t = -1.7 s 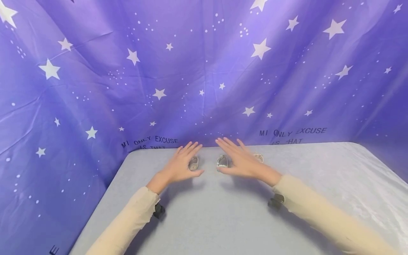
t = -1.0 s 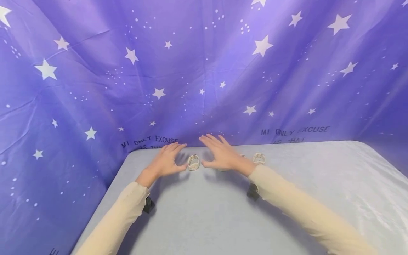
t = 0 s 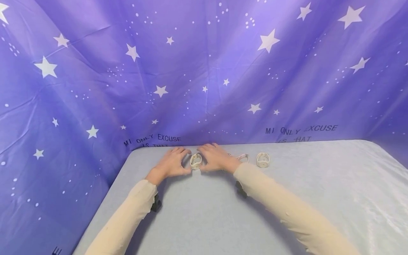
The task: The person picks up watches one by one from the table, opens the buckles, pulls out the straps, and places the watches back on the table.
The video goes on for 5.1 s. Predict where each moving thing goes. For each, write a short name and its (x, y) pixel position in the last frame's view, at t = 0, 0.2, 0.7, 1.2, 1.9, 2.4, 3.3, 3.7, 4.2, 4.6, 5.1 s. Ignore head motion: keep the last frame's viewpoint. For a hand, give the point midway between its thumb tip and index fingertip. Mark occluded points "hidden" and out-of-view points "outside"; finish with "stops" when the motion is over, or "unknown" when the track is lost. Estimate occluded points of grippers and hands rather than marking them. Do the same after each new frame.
cream-strapped watch: (196, 161) (196, 161) (196, 161) (196, 161) (196, 161) (197, 159) (202, 151) (211, 146) (225, 147) (231, 148) (233, 151)
left hand: (194, 162) (194, 162) (195, 163) (195, 163) (195, 163) (195, 162) (200, 154) (208, 150) (221, 152) (228, 151) (231, 154)
right hand: (200, 158) (201, 159) (201, 162) (202, 162) (203, 163) (202, 161) (209, 151) (218, 147) (230, 150) (238, 150) (240, 153)

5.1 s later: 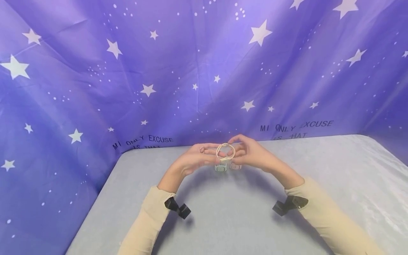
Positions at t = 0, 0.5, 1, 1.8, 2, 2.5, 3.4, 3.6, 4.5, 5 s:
cream-strapped watch: (226, 152) (223, 153) (224, 151) (223, 150) (222, 150) (223, 151) (223, 160) stops

